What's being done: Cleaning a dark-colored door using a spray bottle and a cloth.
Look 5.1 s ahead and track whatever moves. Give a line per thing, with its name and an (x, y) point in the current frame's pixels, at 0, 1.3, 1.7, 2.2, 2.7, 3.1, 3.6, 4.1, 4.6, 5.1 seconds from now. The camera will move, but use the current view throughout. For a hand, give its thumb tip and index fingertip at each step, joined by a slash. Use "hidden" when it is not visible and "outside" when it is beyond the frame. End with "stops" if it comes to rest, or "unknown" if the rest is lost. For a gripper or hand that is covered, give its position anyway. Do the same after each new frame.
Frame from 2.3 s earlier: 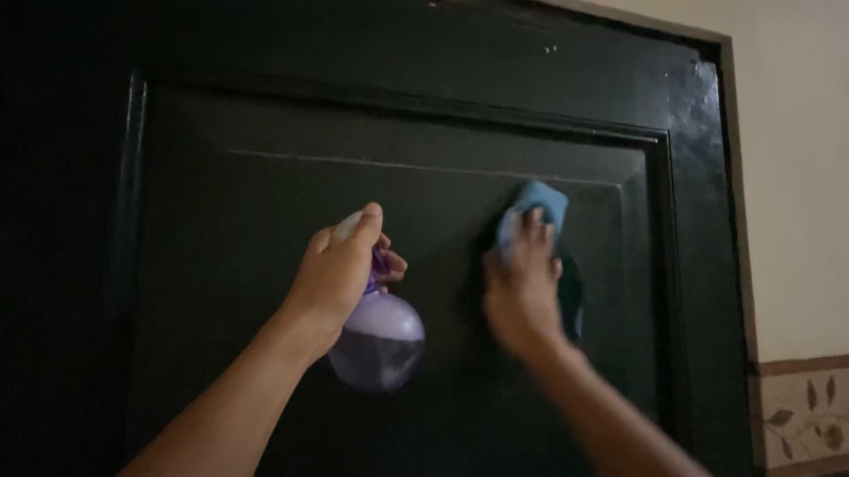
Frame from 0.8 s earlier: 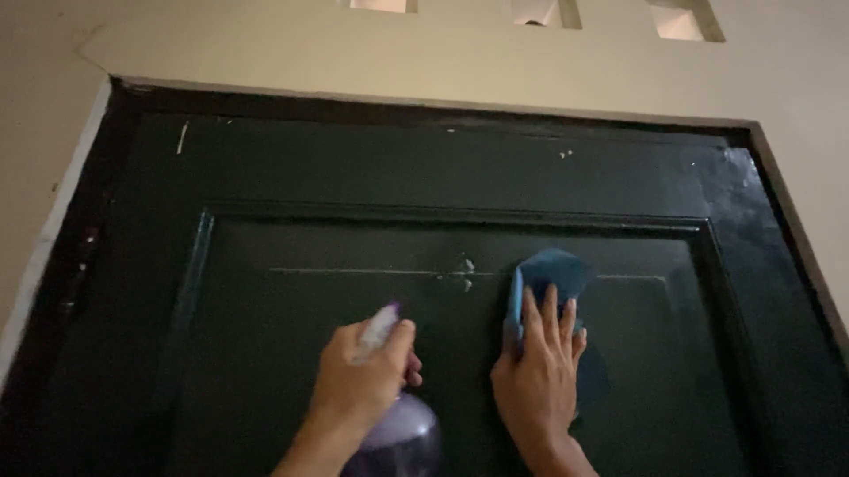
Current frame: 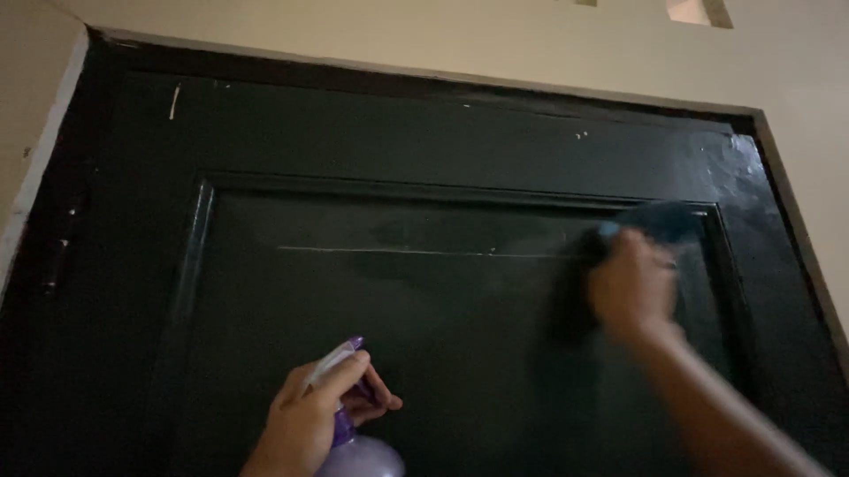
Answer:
purple spray bottle: (348, 431) (517, 310) (533, 275) (438, 343) (402, 369) (392, 359) (373, 339) (399, 348) (408, 354) (415, 351)
blue cloth: (650, 232) (668, 225) (665, 225) (656, 225) (425, 136) (685, 131) (471, 97) (623, 122) (477, 122) (656, 174)
left hand: (362, 338)/(379, 387) (540, 223)/(545, 253) (535, 191)/(542, 227) (432, 239)/(463, 281) (397, 285)/(432, 319) (391, 291)/(418, 328) (367, 287)/(389, 321) (390, 288)/(419, 323) (406, 285)/(426, 319) (412, 289)/(428, 325)
right hand: (600, 264)/(617, 249) (650, 285)/(668, 233) (644, 282)/(663, 232) (636, 269)/(686, 228) (433, 194)/(395, 157) (654, 181)/(657, 140) (488, 148)/(464, 135) (576, 154)/(574, 114) (511, 106)/(505, 123) (680, 109)/(698, 123)

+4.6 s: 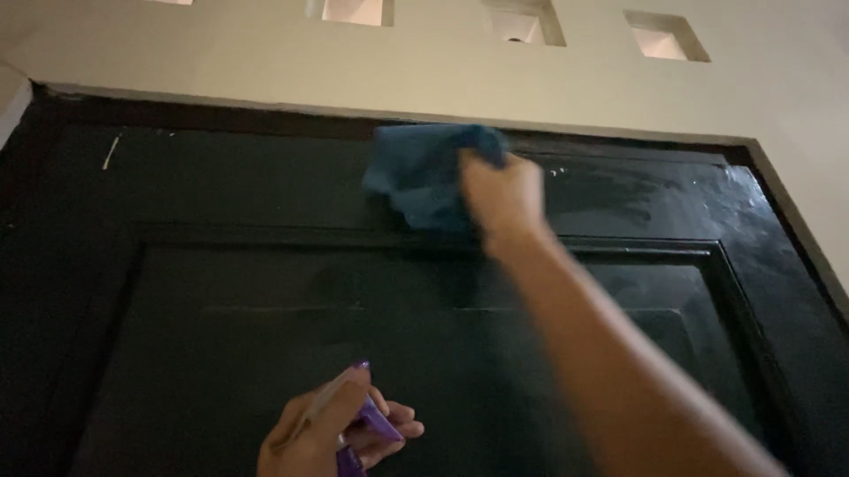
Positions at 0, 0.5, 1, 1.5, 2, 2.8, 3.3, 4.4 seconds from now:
purple spray bottle: (352, 444) (365, 437) (369, 440) (344, 426) (391, 405) (306, 427) (266, 431) (283, 383)
blue cloth: (431, 175) (630, 221) (556, 194) (396, 173) (629, 188) (331, 189) (598, 180) (400, 132)
left hand: (352, 358)/(377, 398) (363, 360)/(383, 402) (362, 365)/(393, 399) (338, 359)/(366, 391) (396, 306)/(417, 340) (331, 372)/(342, 385) (263, 363)/(295, 394) (299, 327)/(322, 354)
right hand: (464, 158)/(462, 175) (646, 154)/(667, 167) (503, 178)/(530, 161) (418, 209)/(393, 174) (641, 198)/(652, 187) (326, 237)/(314, 203) (594, 201)/(594, 185) (401, 161)/(405, 153)

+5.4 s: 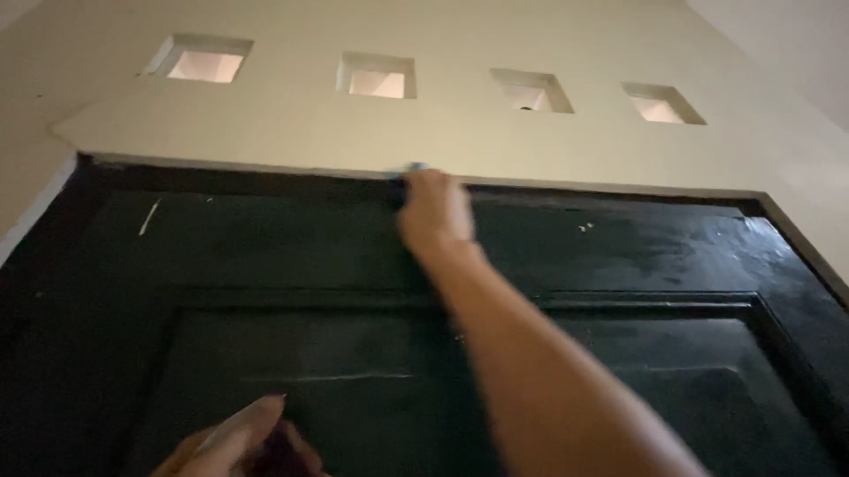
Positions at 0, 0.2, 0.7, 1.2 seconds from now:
purple spray bottle: (272, 450) (240, 444) (229, 446) outside
blue cloth: (413, 179) (390, 181) (669, 204) (481, 225)
left hand: (281, 393)/(291, 433) (241, 432)/(254, 405) (232, 391)/(262, 441) (274, 383)/(309, 433)
right hand: (414, 200)/(409, 188) (413, 201)/(403, 189) (702, 215)/(702, 205) (497, 253)/(490, 241)

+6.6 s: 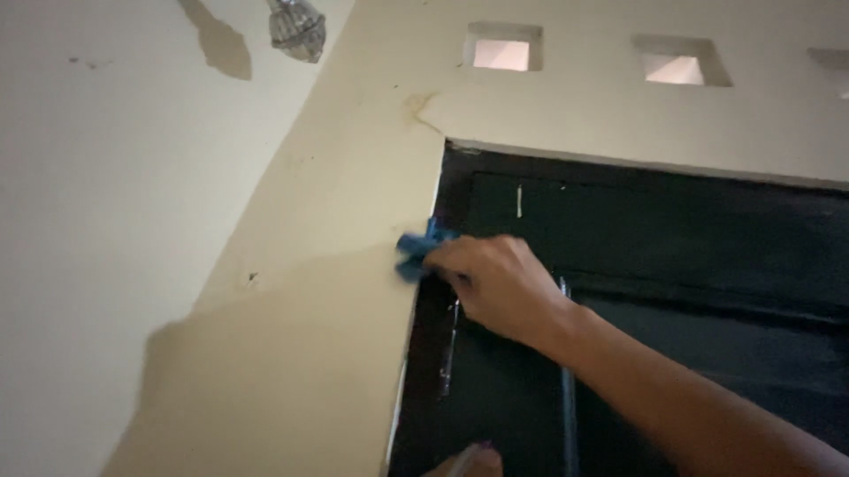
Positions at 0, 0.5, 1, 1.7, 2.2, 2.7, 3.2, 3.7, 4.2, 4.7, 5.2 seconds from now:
purple spray bottle: hidden hidden hidden (492, 338) (528, 359) (676, 377) (592, 356) (599, 352) (614, 365) (617, 360) (629, 365)
blue cloth: (424, 252) (446, 147) (418, 267) (439, 223) (466, 228) (478, 202) (455, 209) (462, 154) (456, 222) (468, 148) (477, 153)
right hand: (456, 262)/(434, 256) (468, 163)/(455, 145) (440, 278)/(422, 259) (514, 243)/(509, 242) (502, 320)/(492, 286) (684, 304)/(626, 296) (581, 297)/(543, 282) (565, 287)/(537, 276) (600, 305)/(563, 296) (598, 296)/(564, 287) (597, 295)/(571, 288)

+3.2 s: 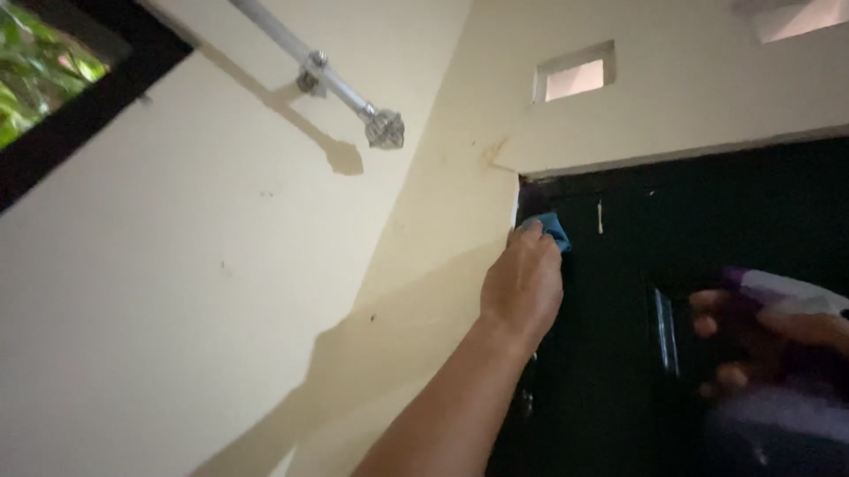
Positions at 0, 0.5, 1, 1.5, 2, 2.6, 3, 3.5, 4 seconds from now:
purple spray bottle: (783, 384) (793, 379) (789, 387) (797, 381) (821, 389) (791, 391) (825, 394) (780, 403) (790, 383)
blue cloth: (548, 233) (548, 180) (543, 245) (552, 173) (558, 176) (542, 189) (551, 166) (530, 232) (512, 162)
left hand: (543, 258)/(543, 251) (528, 188)/(534, 182) (524, 278)/(547, 255) (533, 189)/(538, 192) (549, 209)/(531, 212) (533, 206)/(528, 197) (540, 178)/(533, 176) (536, 271)/(514, 269) (540, 188)/(535, 171)
right hand: (741, 308)/(689, 296) (715, 298)/(679, 290) (741, 311)/(698, 307) (740, 301)/(701, 297) (741, 300)/(712, 297) (722, 311)/(694, 305) (715, 309)/(696, 302) (710, 311)/(682, 305) (728, 327)/(685, 311)

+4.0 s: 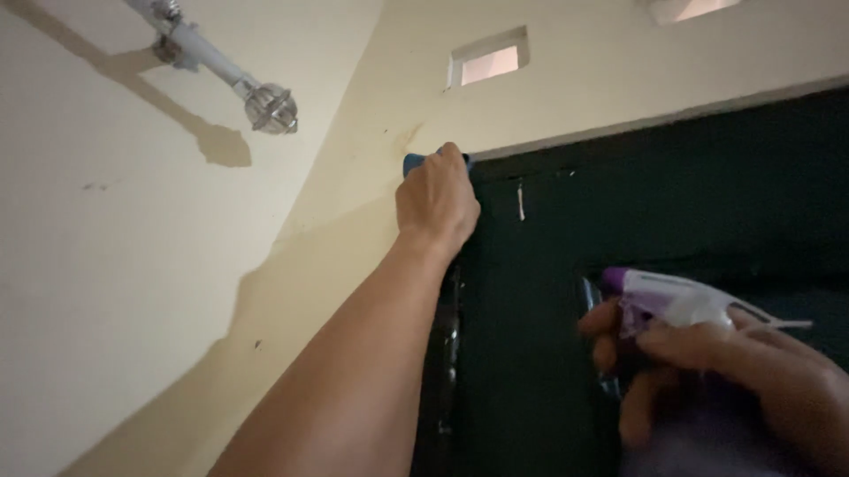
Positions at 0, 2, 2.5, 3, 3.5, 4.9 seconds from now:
purple spray bottle: (710, 391) (708, 370) (738, 406) (748, 411) (731, 420) (692, 427)
blue cloth: (424, 164) (453, 162) (457, 274) (467, 260) (472, 253) (520, 214)
left hand: (456, 193)/(450, 174) (461, 194)/(466, 193) (459, 353)/(462, 303) (461, 196)/(466, 188) (464, 296)/(465, 297) (508, 234)/(507, 232)
right hand: (647, 335)/(606, 319) (748, 328)/(702, 321) (673, 326)/(637, 320) (663, 314)/(627, 309) (662, 313)/(623, 307) (637, 329)/(609, 333)

